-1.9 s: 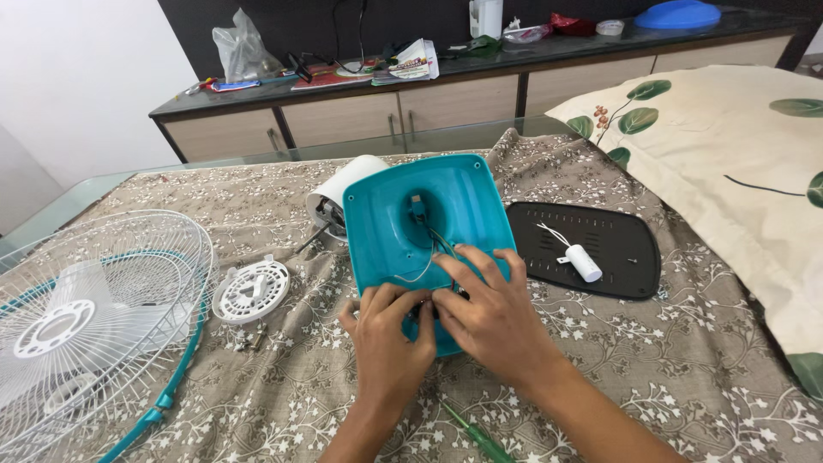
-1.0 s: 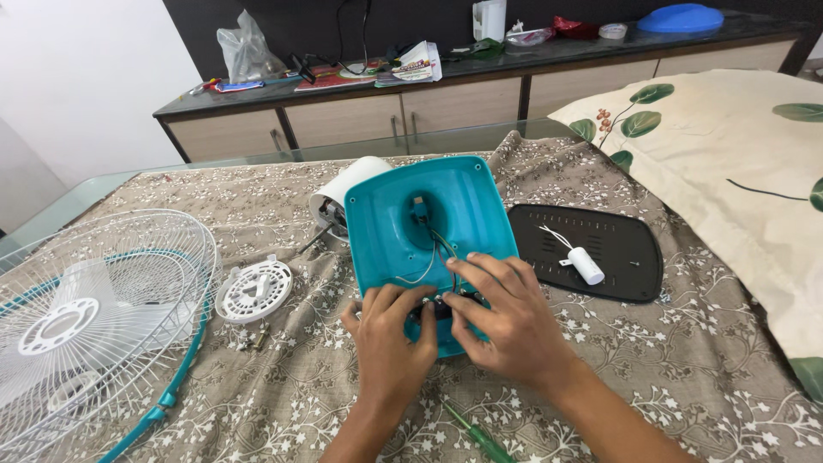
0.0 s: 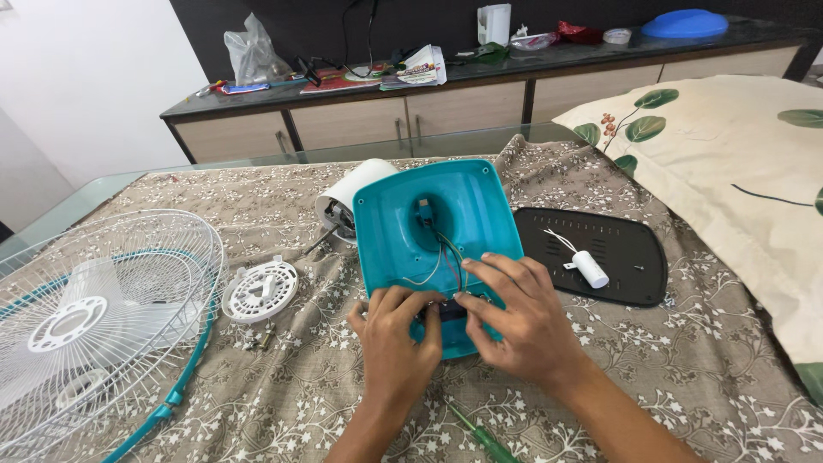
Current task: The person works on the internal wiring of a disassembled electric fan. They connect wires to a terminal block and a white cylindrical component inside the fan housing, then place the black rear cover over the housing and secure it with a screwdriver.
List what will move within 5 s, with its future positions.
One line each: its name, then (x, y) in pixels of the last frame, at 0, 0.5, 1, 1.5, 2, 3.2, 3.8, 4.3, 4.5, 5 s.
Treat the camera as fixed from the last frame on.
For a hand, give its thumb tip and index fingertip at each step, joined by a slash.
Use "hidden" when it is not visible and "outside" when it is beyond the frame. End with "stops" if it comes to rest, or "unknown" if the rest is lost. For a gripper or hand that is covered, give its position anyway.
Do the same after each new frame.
left hand: (433, 308)/(439, 300) (440, 307)/(438, 304) (435, 312)/(437, 304) (434, 310)/(435, 301) (445, 310)/(441, 301) (444, 314)/(441, 302) (439, 316)/(434, 293) (380, 288)/(365, 288) (385, 285)/(351, 265) (414, 293)/(396, 272)
right hand: (472, 316)/(462, 299) (464, 314)/(454, 295) (472, 306)/(456, 283) (477, 304)/(461, 281) (454, 316)/(453, 289) (456, 309)/(460, 300) (479, 303)/(464, 277) (476, 306)/(464, 287) (477, 297)/(469, 277) (482, 291)/(476, 273)

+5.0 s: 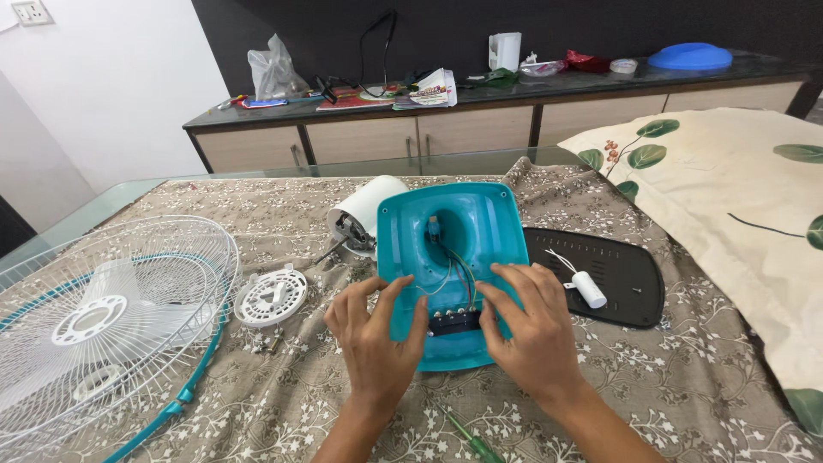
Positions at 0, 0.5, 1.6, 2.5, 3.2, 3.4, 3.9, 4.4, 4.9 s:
left hand: (423, 303)/(407, 282) (449, 317)/(438, 309) (460, 333)/(449, 323) (458, 329)/(451, 318) (451, 320)/(451, 316) (459, 331)/(456, 313) (451, 328)/(448, 319) (456, 323)/(448, 305) (455, 324)/(447, 306)
right hand: (487, 305)/(482, 286) (518, 288)/(513, 267) (506, 312)/(500, 285) (465, 331)/(458, 309) (464, 323)/(456, 307) (475, 321)/(463, 303) stops

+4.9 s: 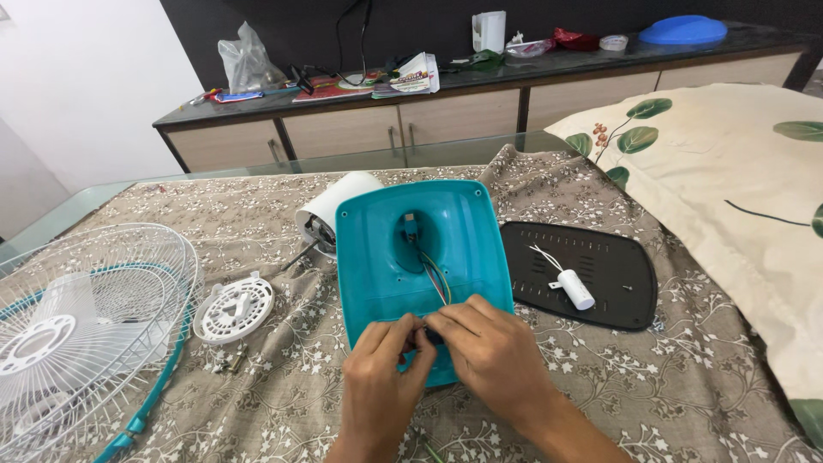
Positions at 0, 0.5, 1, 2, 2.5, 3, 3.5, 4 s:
left hand: (425, 336)/(415, 316) (429, 329)/(419, 325) (435, 340)/(416, 342) (429, 339)/(411, 344) (436, 339)/(416, 343) (429, 341)/(415, 353) (422, 351)/(411, 359) (398, 331)/(383, 349)
right hand: (447, 338)/(433, 316) (446, 337)/(437, 317) (444, 338)/(432, 320) (445, 341)/(429, 321) (442, 339)/(429, 321) (443, 343)/(431, 332) (433, 351)/(423, 333) (441, 327)/(422, 310)

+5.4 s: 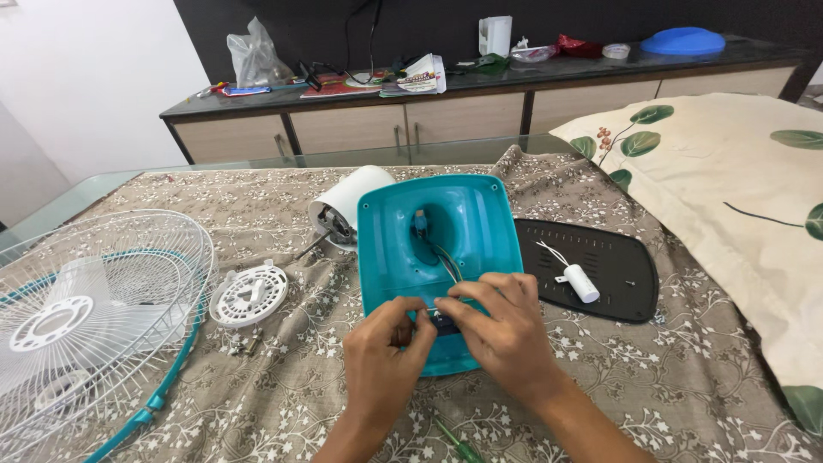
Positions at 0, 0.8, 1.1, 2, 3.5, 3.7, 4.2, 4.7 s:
white cylindrical capacitor: (581, 284) (581, 284) (571, 280) (469, 334) hidden hidden hidden hidden
left hand: (425, 315)/(421, 310) (361, 293)/(358, 295) (365, 297)/(361, 298) (426, 313)/(418, 291) (400, 272)/(398, 273) (401, 243)/(400, 242) (425, 223)/(424, 221) (433, 221)/(434, 224)
right hand: (454, 318)/(442, 303) (539, 264)/(541, 246) (565, 287)/(575, 270) (456, 338)/(476, 316) (417, 268)/(417, 248) (420, 254)/(420, 246) (430, 229)/(435, 222) (438, 227)/(442, 218)

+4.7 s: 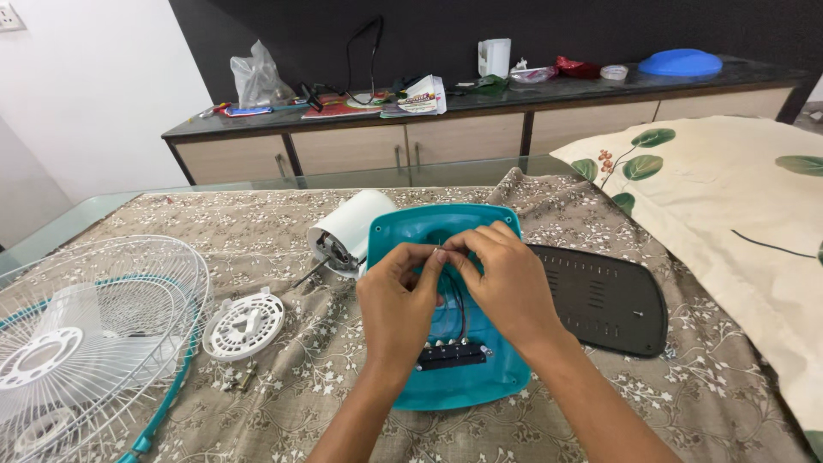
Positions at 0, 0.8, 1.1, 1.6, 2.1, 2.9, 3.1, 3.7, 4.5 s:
left hand: (443, 251)/(443, 253) (442, 252)/(440, 256) (445, 260)/(440, 259) (442, 271)/(434, 260) stops
right hand: (448, 256)/(452, 246) (461, 258)/(450, 246) (464, 261)/(452, 248) (454, 262)/(457, 267) (461, 266)/(464, 270) (451, 264)/(455, 265) (459, 261)/(461, 276) (458, 264)/(458, 246) (449, 248)/(461, 267)

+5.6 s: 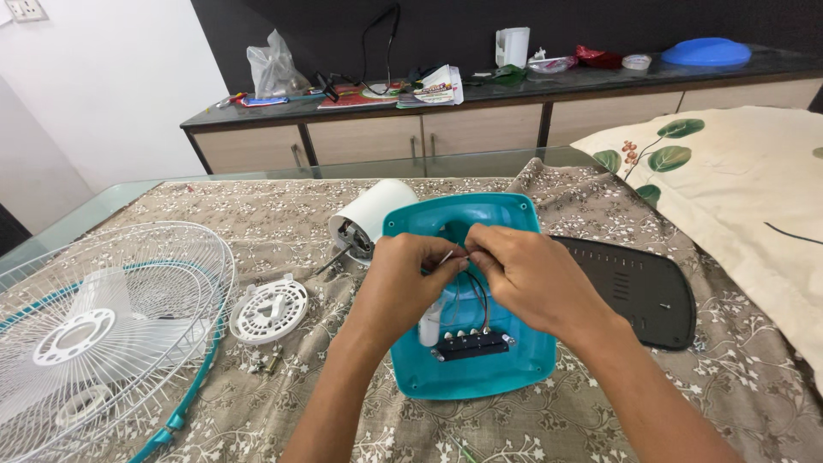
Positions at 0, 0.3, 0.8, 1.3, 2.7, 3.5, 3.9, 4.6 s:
white cylindrical capacitor: (430, 325) (425, 326) (421, 336) (420, 337) (418, 332) (420, 337) (420, 343) (427, 333)
left hand: (464, 264)/(463, 251) (466, 267)/(463, 260) (443, 280)/(442, 267) (429, 284)/(425, 272) (450, 272)/(447, 269) (447, 283)/(444, 285) (455, 294)/(449, 290) (461, 271)/(461, 269)
right hand: (476, 254)/(477, 253) (476, 259)/(478, 263) (468, 259)/(474, 271) (459, 282)/(489, 283) (457, 280)/(457, 283) (462, 280)/(450, 268) (472, 286)/(466, 278) (484, 269)/(486, 264)

